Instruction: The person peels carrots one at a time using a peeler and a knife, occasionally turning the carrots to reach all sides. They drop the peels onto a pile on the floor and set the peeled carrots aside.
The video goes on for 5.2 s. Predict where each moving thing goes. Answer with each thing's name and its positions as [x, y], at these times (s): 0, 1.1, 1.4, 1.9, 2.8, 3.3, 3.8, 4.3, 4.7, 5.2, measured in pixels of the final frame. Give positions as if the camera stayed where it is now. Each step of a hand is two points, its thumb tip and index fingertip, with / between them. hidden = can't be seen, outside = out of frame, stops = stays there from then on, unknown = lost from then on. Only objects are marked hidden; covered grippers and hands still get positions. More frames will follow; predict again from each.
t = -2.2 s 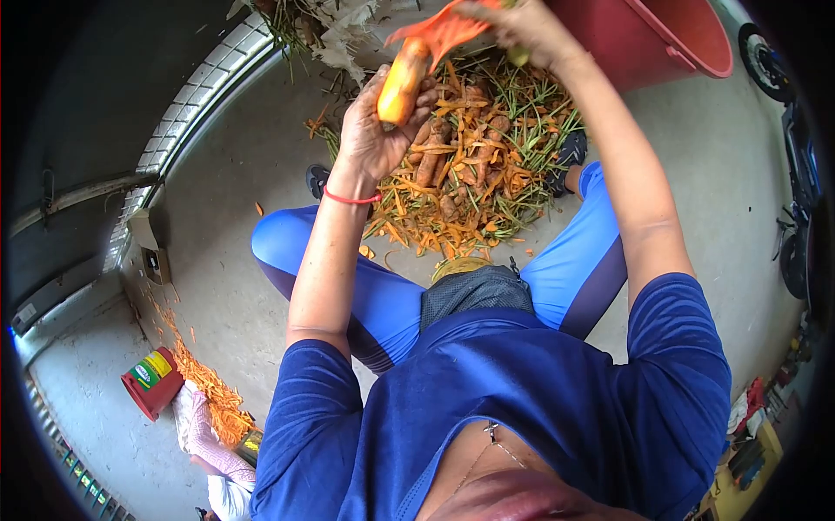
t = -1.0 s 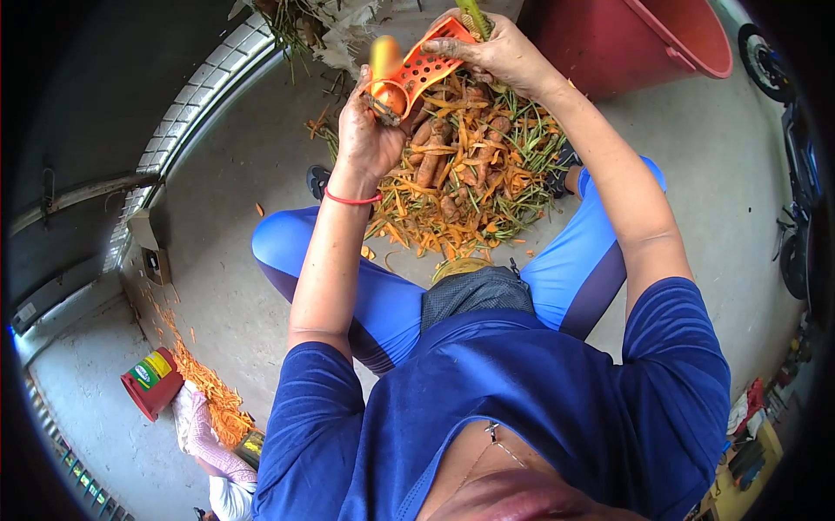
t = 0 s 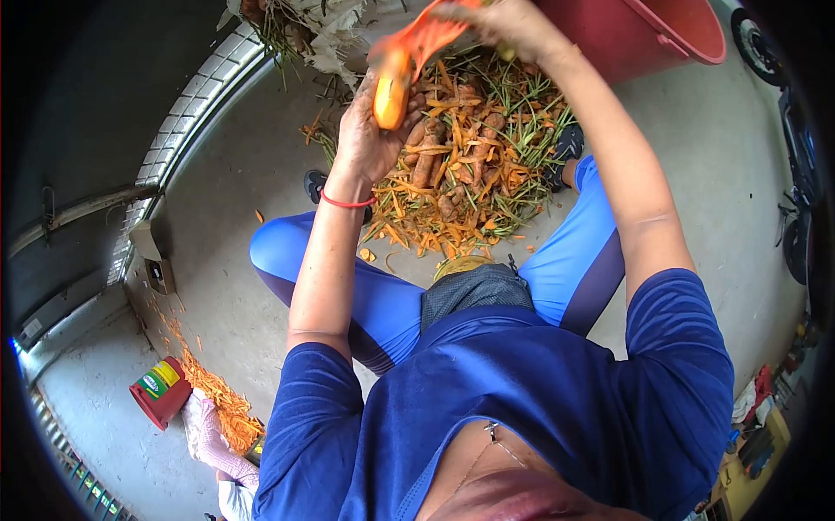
short thick carrot: [391, 90] [386, 90] [379, 86] [390, 95] [408, 97] [407, 101] [385, 92] [394, 97] [408, 126] [400, 116]
orange plastic peeler: [428, 33] [425, 41] [427, 33] [486, 27] hidden hidden hidden hidden [488, 110] [488, 110]
green-handled knife: [501, 39] [472, 11] [493, 26] [526, 15] [452, 90] [449, 92] [457, 75] [464, 64] [461, 73] [443, 116]
left hand: [366, 77]/[395, 72] [359, 78]/[385, 74] [357, 81]/[384, 75] [368, 82]/[396, 82] [428, 110]/[405, 85] [431, 117]/[414, 91] [403, 98]/[388, 72] [377, 93]/[391, 81] [411, 118]/[424, 94] [425, 124]/[409, 110]
right hand: [447, 2]/[455, 6] [424, 21]/[435, 22] [437, 15]/[442, 14] [488, 24]/[499, 28] [452, 103]/[460, 84] [454, 105]/[462, 95] [453, 85]/[456, 95] [459, 71]/[441, 68] [467, 90]/[461, 83] [451, 135]/[457, 107]

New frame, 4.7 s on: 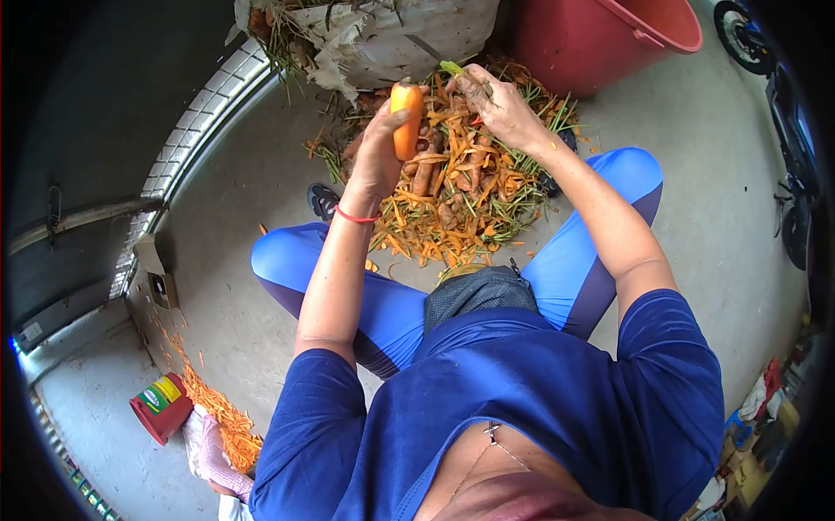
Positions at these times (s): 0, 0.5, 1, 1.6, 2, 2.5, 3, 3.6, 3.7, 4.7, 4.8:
orange plastic peeler: [478, 122] [478, 122] [478, 122] [478, 122] [478, 122] [478, 122] [478, 122] [492, 119] [497, 122] [502, 58] [498, 25]
green-handled knife: [453, 70] [438, 111] [464, 90] [613, 41] [549, 77] [512, 101] [509, 110] [515, 100] [522, 91] [538, 52] [539, 19]
long carrot with stalks: hidden hidden hidden hidden hidden [376, 143] [376, 143] [414, 91] [411, 86] [389, 62] [391, 61]
left hand: [408, 110]/[420, 92] [422, 120]/[407, 110] [444, 136]/[422, 114] [401, 76]/[403, 60] [393, 106]/[393, 98] [406, 148]/[398, 139] [418, 131]/[402, 115] [407, 93]/[407, 100] [404, 87]/[408, 97] [404, 86]/[406, 80] [413, 88]/[408, 81]
right hand: [459, 83]/[453, 82] [446, 128]/[451, 103] [460, 103]/[465, 108] outside outside [504, 100]/[507, 101] [502, 113]/[513, 109] [515, 109]/[517, 96] [519, 105]/[520, 93] [521, 52]/[521, 53] [509, 21]/[512, 22]

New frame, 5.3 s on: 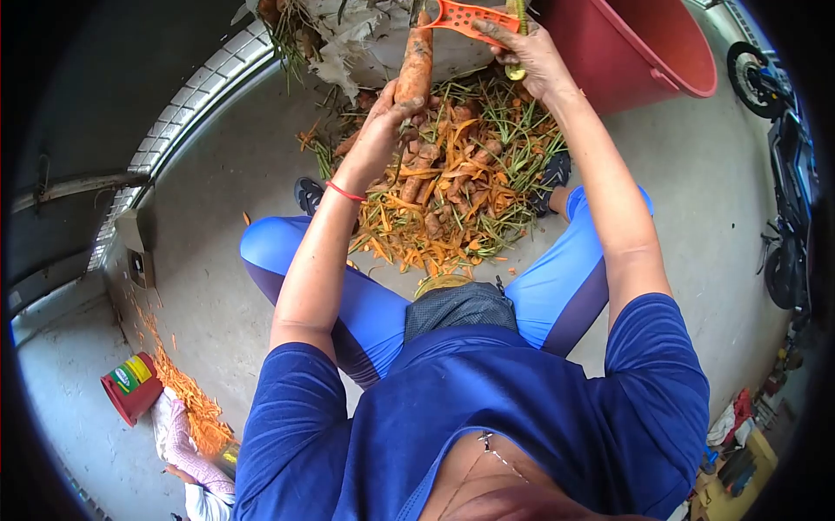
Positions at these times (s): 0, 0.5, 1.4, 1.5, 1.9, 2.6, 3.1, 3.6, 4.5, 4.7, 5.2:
orange plastic peeler: [470, 20] [462, 26] [441, 54] [428, 76] [427, 84] [441, 59] [433, 73] [435, 90] [427, 88] [431, 75] [442, 48]
green-handled knife: [518, 23] [516, 26] [496, 32] [480, 35] [478, 48] [499, 39] [488, 45] [486, 51] [479, 48] [572, 43] [495, 27]
long carrot with stalks: [416, 65] [421, 73] [414, 61] [407, 59] [407, 73] [387, 63] [393, 66] [423, 83] [411, 95] [398, 100] [389, 81]
left hand: [422, 100]/[419, 77] [440, 112]/[425, 83] [383, 75]/[413, 86] [378, 76]/[410, 91] [376, 84]/[407, 93] [382, 82]/[394, 72] [378, 88]/[399, 84] [394, 107]/[413, 106] [385, 115]/[406, 110] [373, 115]/[400, 114] [393, 135]/[392, 92]
right hand: [480, 22]/[488, 22] [480, 10]/[486, 16] [452, 37]/[453, 35] [438, 54]/[435, 51] [433, 63]/[430, 57] [452, 39]/[446, 37] [440, 54]/[436, 53] [446, 56]/[446, 56] [445, 53]/[446, 54] outside [451, 35]/[450, 38]

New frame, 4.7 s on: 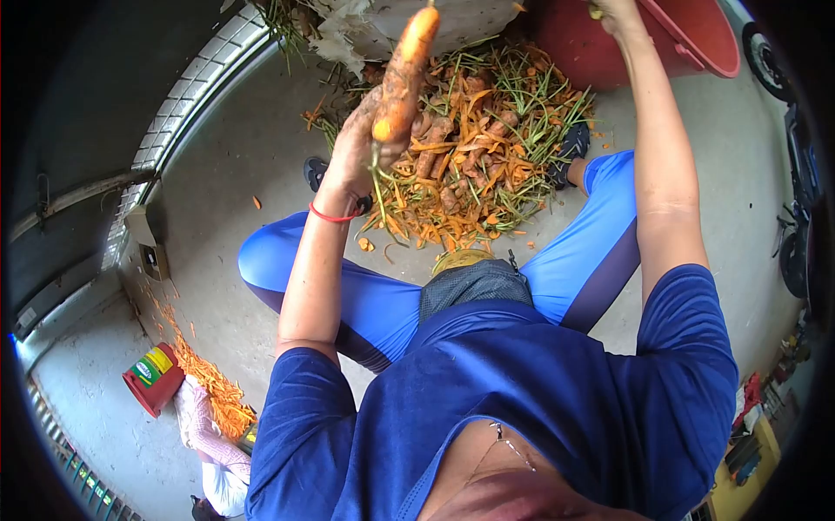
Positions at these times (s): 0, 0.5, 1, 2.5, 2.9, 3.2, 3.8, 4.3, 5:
orange plastic peeler: [440, 48] [450, 17] [425, 54] hidden [421, 60] [474, 7] [451, 23] [436, 28] outside
green-handled knife: [595, 12] outside [490, 16] [574, 6] [477, 10] [541, 7] outside outside [588, 6]
long carrot with stalks: [404, 76] [391, 56] [407, 52] [407, 60] [405, 66] [416, 64] [410, 68] [404, 61] [422, 50]
left hand: [377, 94]/[408, 91] [400, 115]/[396, 67] [395, 113]/[403, 67] [374, 119]/[401, 83] [385, 108]/[398, 82] [394, 119]/[404, 66] [397, 117]/[404, 56] [393, 95]/[415, 69] [400, 98]/[405, 61]
right hand: outside [460, 3]/[458, 6] [436, 29]/[432, 27] outside [430, 41]/[426, 40] outside outside/[467, 0] [454, 1]/[458, 6] outside

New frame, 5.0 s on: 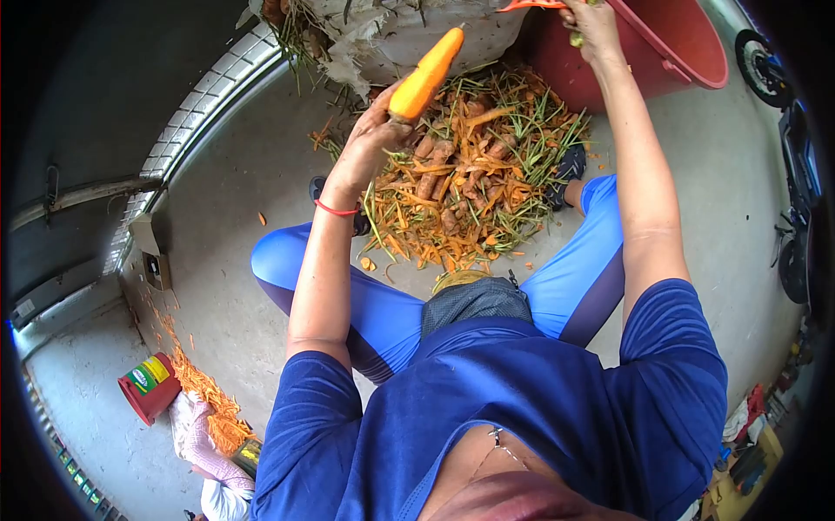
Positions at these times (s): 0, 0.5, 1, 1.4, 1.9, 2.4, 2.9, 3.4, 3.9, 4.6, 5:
orange plastic peeler: [532, 5] [441, 70] [524, 25] [438, 63] [547, 8] [452, 50] [481, 15] [470, 46] [474, 37] [567, 9] outside
green-handled knife: [578, 31] [488, 27] [574, 32] [495, 26] [590, 35] [512, 20] [550, 15] [520, 20] [533, 10] [615, 31] [562, 18]
long carrot with stalks: [427, 76] [425, 80] [442, 74] [418, 80] [402, 54] [419, 79] [415, 60] [429, 79] [423, 57] [451, 64] [469, 53]
left hand: [406, 120]/[411, 85] [417, 112]/[415, 89] [414, 113]/[420, 85] [406, 105]/[417, 85] [381, 101]/[392, 79] [394, 108]/[402, 102] [377, 98]/[386, 102] [397, 104]/[400, 119] [381, 99]/[383, 120] [395, 113]/[409, 116] [423, 93]/[469, 89]
right hand: outside/[559, 2] [451, 49]/[459, 55] [543, 12]/[548, 21] [452, 43]/[469, 51] outside/[564, 4] [472, 28]/[484, 35] [502, 3]/[511, 14] [490, 30]/[504, 38] [491, 21]/[496, 26] outside/[586, 6] outside

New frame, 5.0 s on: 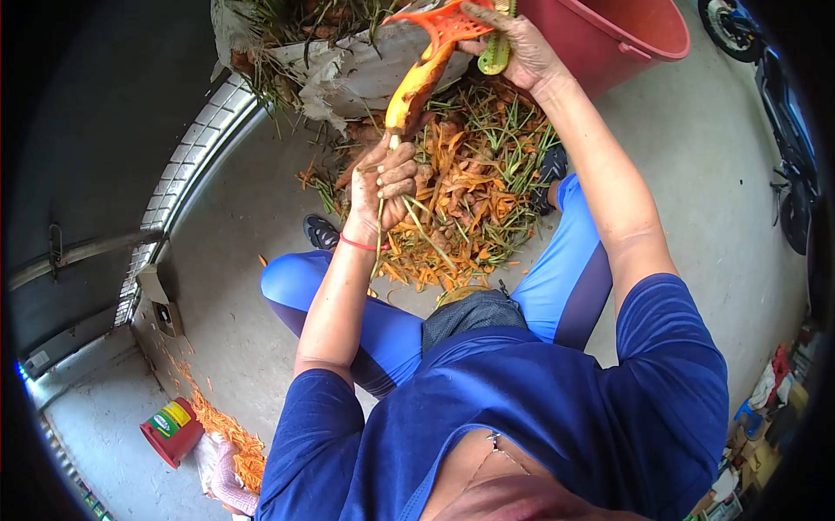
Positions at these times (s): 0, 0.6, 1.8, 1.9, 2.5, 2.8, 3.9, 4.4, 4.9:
orange plastic peeler: [446, 22] [437, 41] [414, 83] [463, 38] [434, 56] [428, 50] [412, 92] [410, 105] [461, 28]
green-handled knife: [498, 33] [498, 53] [455, 42] [460, 44] [493, 54] [489, 39] [453, 44] [440, 54] [531, 51]
long carrot with stalks: [417, 86] [424, 92] [394, 115] [387, 109] [392, 111] [377, 107] [393, 136] [398, 131] [401, 111]
left hand: [381, 133]/[425, 120] [402, 134]/[404, 135] [378, 148]/[385, 139] [369, 149]/[376, 139] [371, 155]/[367, 160] [360, 148]/[357, 162] [369, 163]/[363, 174] stops
right hand: [470, 9]/[457, 7] [450, 23]/[454, 28] [429, 56]/[435, 59] [476, 18]/[481, 22] [445, 38]/[452, 41] [443, 40]/[448, 40] [426, 65]/[424, 57] [417, 86]/[413, 72] [479, 13]/[485, 20]

